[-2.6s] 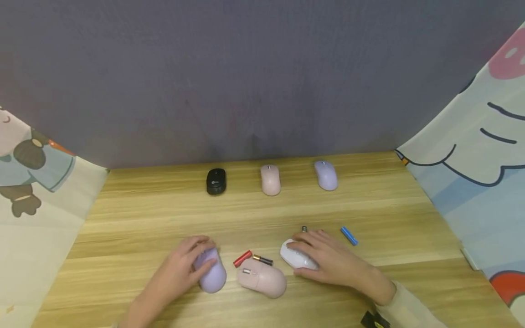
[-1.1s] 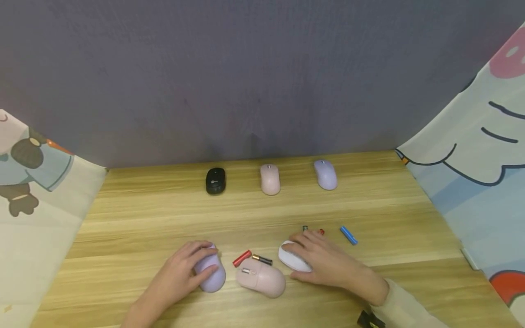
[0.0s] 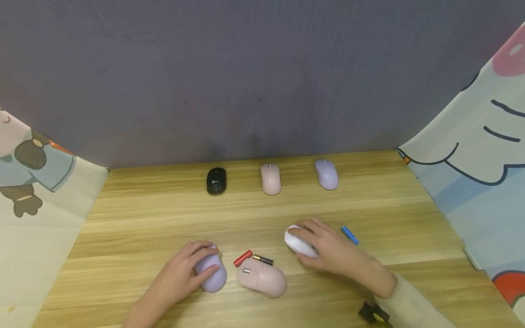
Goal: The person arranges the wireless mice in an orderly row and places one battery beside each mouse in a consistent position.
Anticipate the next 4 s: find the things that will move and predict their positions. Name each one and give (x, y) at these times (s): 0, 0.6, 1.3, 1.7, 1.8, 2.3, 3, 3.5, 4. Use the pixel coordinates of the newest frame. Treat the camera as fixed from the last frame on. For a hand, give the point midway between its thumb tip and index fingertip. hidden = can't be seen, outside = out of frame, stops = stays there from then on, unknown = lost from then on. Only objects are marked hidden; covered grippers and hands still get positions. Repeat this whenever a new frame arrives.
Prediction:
white wireless mouse: (303, 241) (317, 217) (337, 206) (339, 206) (339, 206) (338, 207) (337, 207) (337, 207) hidden
right hand: (295, 245) (312, 218) (333, 202) stops

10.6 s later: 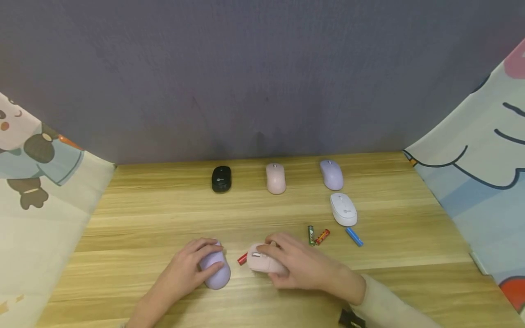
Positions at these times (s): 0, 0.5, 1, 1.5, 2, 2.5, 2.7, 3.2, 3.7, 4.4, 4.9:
pink wireless mouse: (270, 260) (276, 241) (282, 228) (285, 220) stops
right hand: (266, 266) (272, 244) (281, 228) (284, 219) (284, 215) stops

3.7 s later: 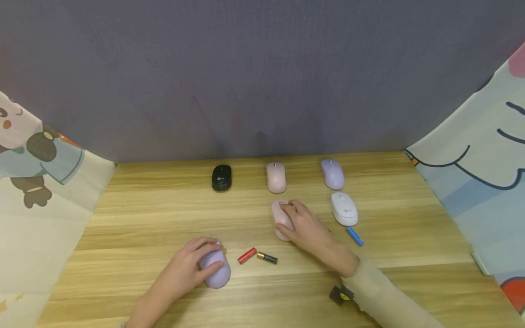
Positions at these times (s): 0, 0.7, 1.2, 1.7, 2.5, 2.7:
right hand: (280, 216) (280, 216) (280, 215) (280, 214) (294, 213) (299, 211)

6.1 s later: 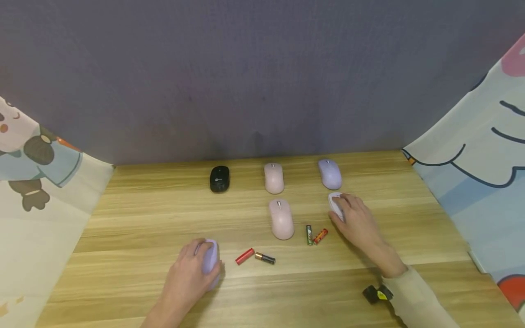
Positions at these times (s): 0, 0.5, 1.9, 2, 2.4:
lavender wireless mouse: (206, 261) (203, 249) (211, 225) stops
left hand: (216, 255) (212, 245) (218, 216) stops

